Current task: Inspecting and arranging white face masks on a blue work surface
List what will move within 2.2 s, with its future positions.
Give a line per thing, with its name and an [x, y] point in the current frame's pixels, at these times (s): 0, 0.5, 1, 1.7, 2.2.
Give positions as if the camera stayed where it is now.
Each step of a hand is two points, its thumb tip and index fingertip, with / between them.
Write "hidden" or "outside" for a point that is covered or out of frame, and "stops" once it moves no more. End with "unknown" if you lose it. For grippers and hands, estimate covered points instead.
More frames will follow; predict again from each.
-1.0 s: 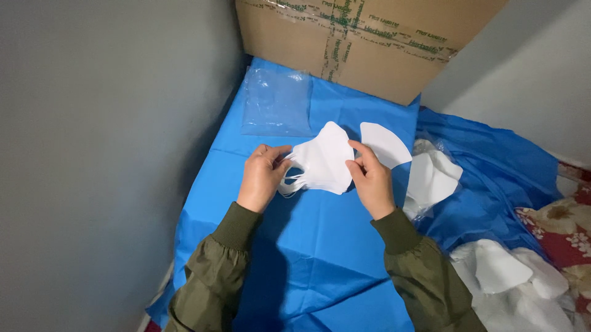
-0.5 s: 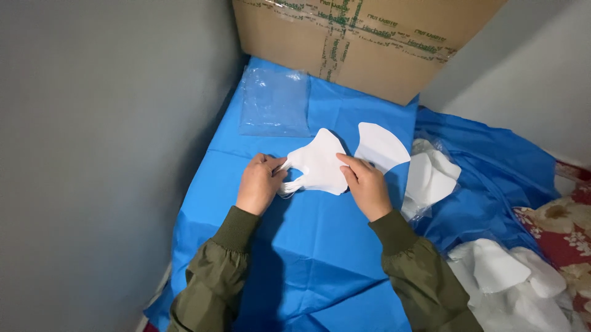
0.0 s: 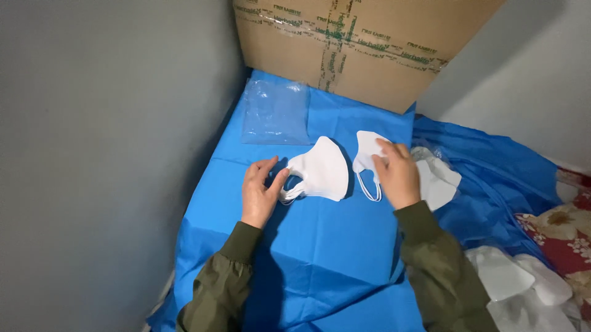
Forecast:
white face mask: [372, 150] [374, 153] [376, 157] [331, 158] [322, 168]
left hand: [288, 172]/[278, 158] [289, 175]/[281, 162] [289, 176]/[281, 162] [301, 168]/[295, 143] [289, 173]/[289, 159]
right hand: [375, 158]/[378, 142] [384, 161]/[397, 138] [397, 150]/[396, 147] [360, 164]/[359, 148] [345, 171]/[345, 154]

